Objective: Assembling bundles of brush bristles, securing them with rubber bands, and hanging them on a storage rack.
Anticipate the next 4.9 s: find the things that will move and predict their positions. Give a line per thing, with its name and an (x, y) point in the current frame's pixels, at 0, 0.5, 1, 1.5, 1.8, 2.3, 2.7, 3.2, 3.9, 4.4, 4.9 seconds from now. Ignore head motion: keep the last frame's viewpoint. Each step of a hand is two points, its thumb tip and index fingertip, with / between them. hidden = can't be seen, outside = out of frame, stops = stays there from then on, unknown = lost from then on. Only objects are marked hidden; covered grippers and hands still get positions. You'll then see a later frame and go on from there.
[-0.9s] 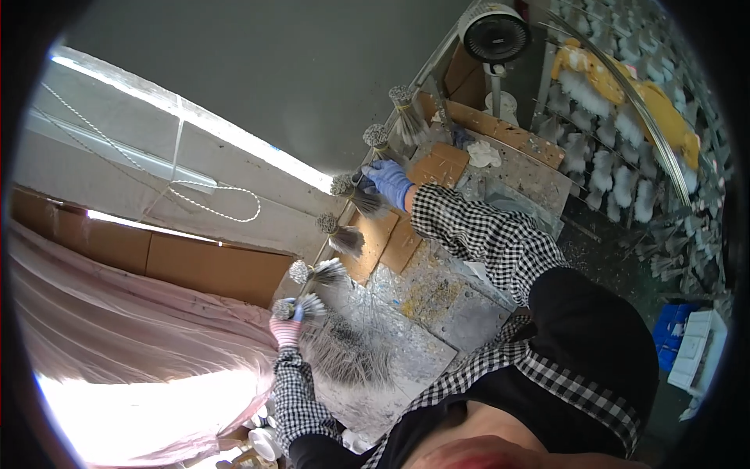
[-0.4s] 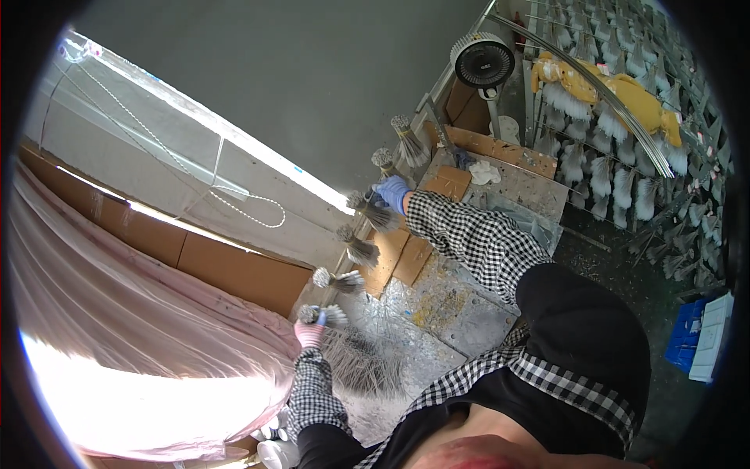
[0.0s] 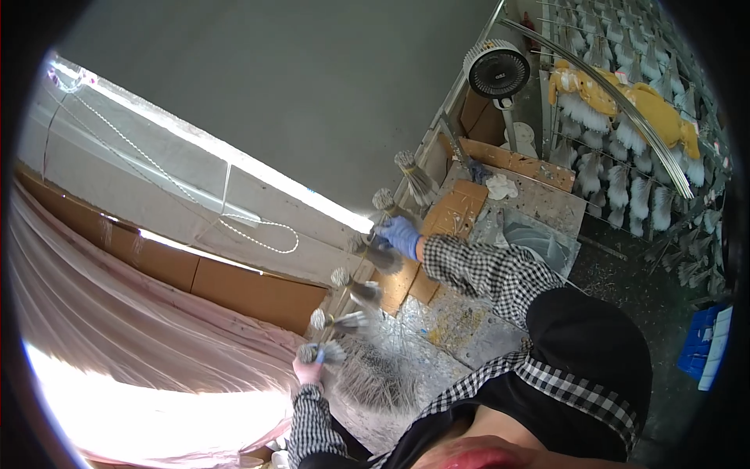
metal rod with bristle bundles: (353, 258) (421, 251) (555, 231) (618, 233) (669, 253) (695, 244) hidden hidden hidden hidden hidden
left hand: (324, 341)/(320, 338) (334, 348)/(326, 334) (430, 261)/(436, 240) (501, 174)/(511, 164) (575, 151)/(584, 146) (661, 146)/(670, 148) unknown
right hand: (385, 218)/(384, 221) (463, 213)/(454, 217) (598, 228)/(598, 222) (653, 260)/(653, 255) (678, 308)/(681, 300) (692, 340)/(695, 344) unknown

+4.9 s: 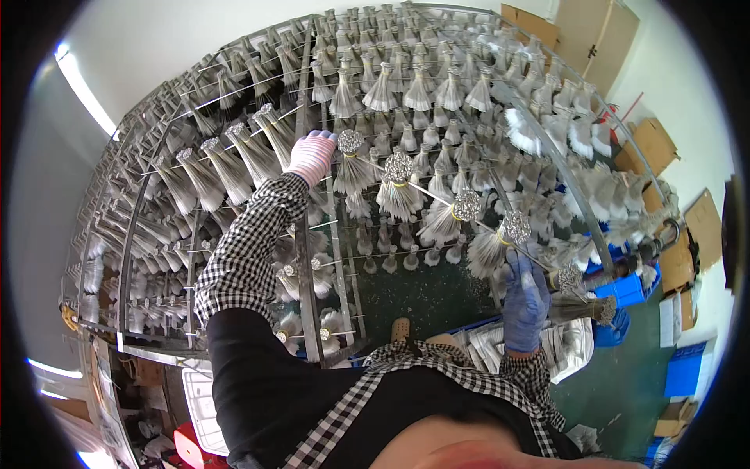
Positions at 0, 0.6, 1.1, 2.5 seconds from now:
metal rod with bristle bundles: (469, 213) (422, 140) (410, 125) (409, 118)
left hand: (329, 152)/(335, 139) (289, 145)/(285, 135) (281, 147)/(280, 135) (283, 137)/(281, 130)
right hand: (532, 275)/(532, 247) (472, 143)/(468, 133) (461, 119)/(454, 115) (461, 117)/(453, 116)

